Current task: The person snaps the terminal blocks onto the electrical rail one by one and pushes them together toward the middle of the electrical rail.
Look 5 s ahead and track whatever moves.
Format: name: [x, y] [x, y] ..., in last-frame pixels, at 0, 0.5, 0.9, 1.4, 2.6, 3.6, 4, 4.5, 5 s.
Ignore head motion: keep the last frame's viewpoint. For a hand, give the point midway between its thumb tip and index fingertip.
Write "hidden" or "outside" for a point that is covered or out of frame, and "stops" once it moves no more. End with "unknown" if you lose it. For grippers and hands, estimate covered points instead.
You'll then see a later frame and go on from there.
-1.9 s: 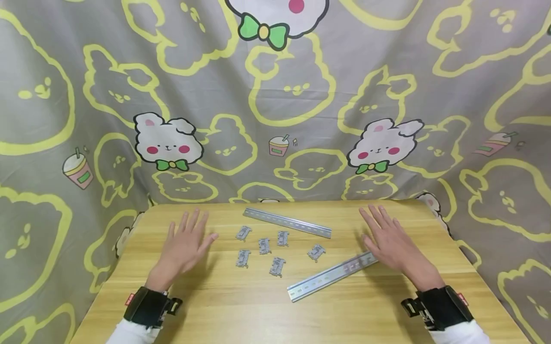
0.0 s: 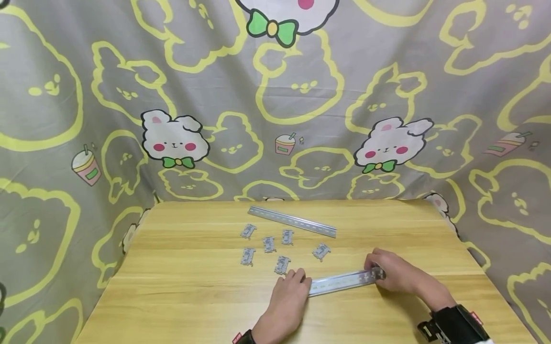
slotted metal rail: [337, 283] [317, 290] [299, 289] [290, 284] stops
gray terminal block: [282, 265] [282, 265] [282, 265] [282, 265] [281, 262] [338, 269] [349, 278] stops
left hand: [304, 292] [284, 295] [267, 291] [258, 288] [249, 290] stops
right hand: [373, 278] [354, 292] [338, 294] [329, 289] [277, 265] [336, 270] [350, 280] stops

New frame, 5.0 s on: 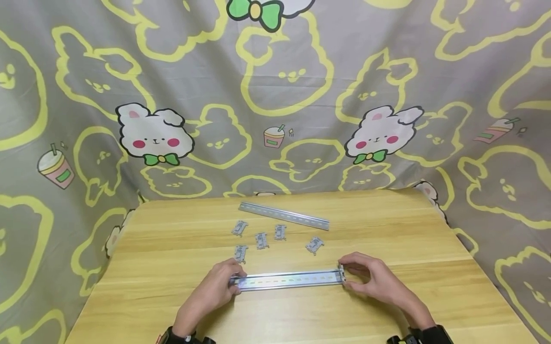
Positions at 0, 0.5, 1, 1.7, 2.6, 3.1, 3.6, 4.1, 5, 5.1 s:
gray terminal block: [342, 274] [335, 275] [310, 276] [283, 279] [278, 280] stops
gray terminal block: [315, 246] [315, 246] [315, 246] [315, 246] [315, 246] [314, 245] [313, 245] [312, 244] [332, 259] [337, 262]
right hand: [344, 277] [337, 277] [310, 279] [283, 280] [277, 280] [289, 259] [312, 247] [311, 248] [329, 261] [335, 265]

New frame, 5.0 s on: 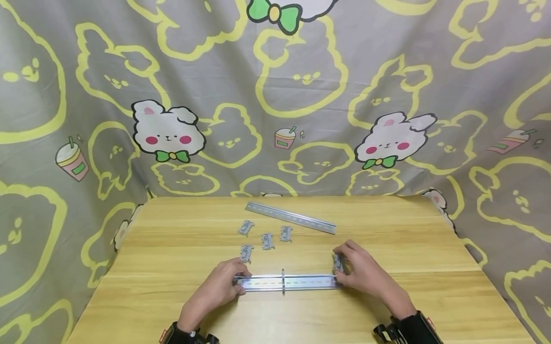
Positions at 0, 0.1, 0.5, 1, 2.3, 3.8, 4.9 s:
gray terminal block: [338, 263] [344, 266] [353, 276] [350, 280] [331, 278] [292, 280] [288, 281]
right hand: [336, 265] [341, 269] [353, 280] [352, 283] [332, 281] [292, 283] [291, 269]

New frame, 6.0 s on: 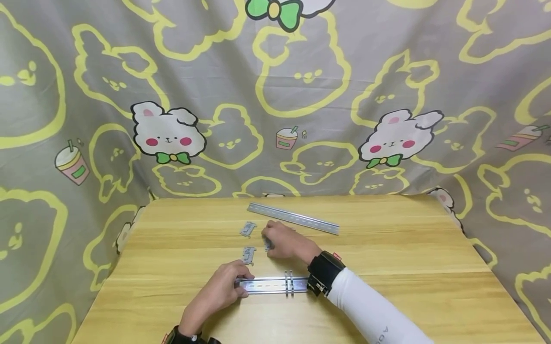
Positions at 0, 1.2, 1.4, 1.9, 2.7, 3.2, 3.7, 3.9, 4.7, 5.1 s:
gray terminal block: [269, 243] [313, 259] [329, 270] [347, 278] [352, 281] [346, 280] [328, 281] [320, 281] [297, 282] [293, 282]
right hand: [267, 248] [310, 263] [326, 274] [350, 282] [354, 285] [349, 285] [329, 285] [322, 286] [297, 286] [293, 286]

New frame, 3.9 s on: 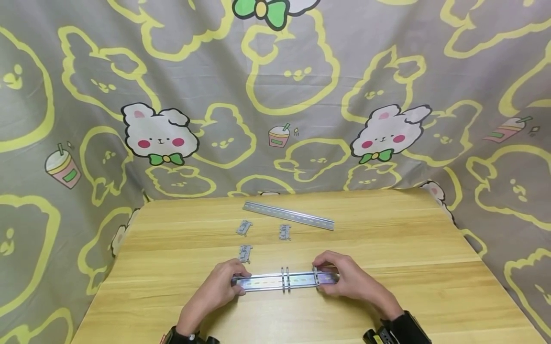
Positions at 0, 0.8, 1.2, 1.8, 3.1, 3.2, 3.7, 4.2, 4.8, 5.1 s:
slotted metal rail: [289, 280] [289, 280] [288, 280] [289, 280] [284, 269] [284, 268] [283, 261] stops
gray terminal block: [283, 279] [283, 279] [283, 279] [283, 279] [280, 267] [280, 266] [279, 260] stops
gray terminal block: [288, 279] [288, 279] [288, 279] [285, 279] [282, 267] [283, 266] [281, 260] stops
gray terminal block: [316, 276] [293, 278] [289, 278] [288, 279] [285, 268] [284, 266] [284, 260] stops
left hand: [247, 288] [247, 287] [248, 288] [247, 288] [245, 275] [245, 274] [246, 266] [246, 265] [248, 227] [255, 211]
right hand: [318, 281] [293, 282] [290, 282] [287, 282] [323, 269] [324, 268] [322, 261] [321, 260] [322, 242] [323, 230]

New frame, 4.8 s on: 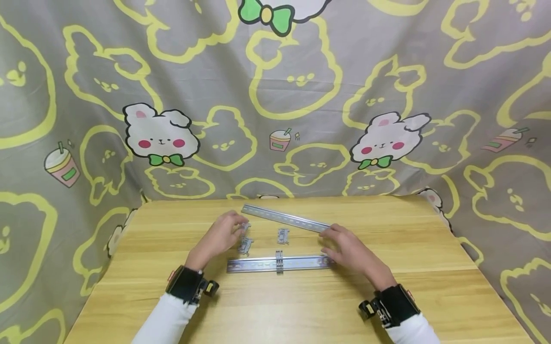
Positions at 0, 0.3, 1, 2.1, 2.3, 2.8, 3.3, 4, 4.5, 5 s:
slotted metal rail: [287, 219] [287, 219] [288, 219] [283, 236] [283, 249] [285, 288] [286, 295] stops
left hand: [247, 230] [254, 214] [257, 213] [248, 236] [246, 251] [248, 291] [248, 300] stops
right hand: [321, 246] [322, 234] [321, 230] [325, 243] [328, 254] [330, 290] [328, 297] [323, 290] [295, 243] [279, 238]

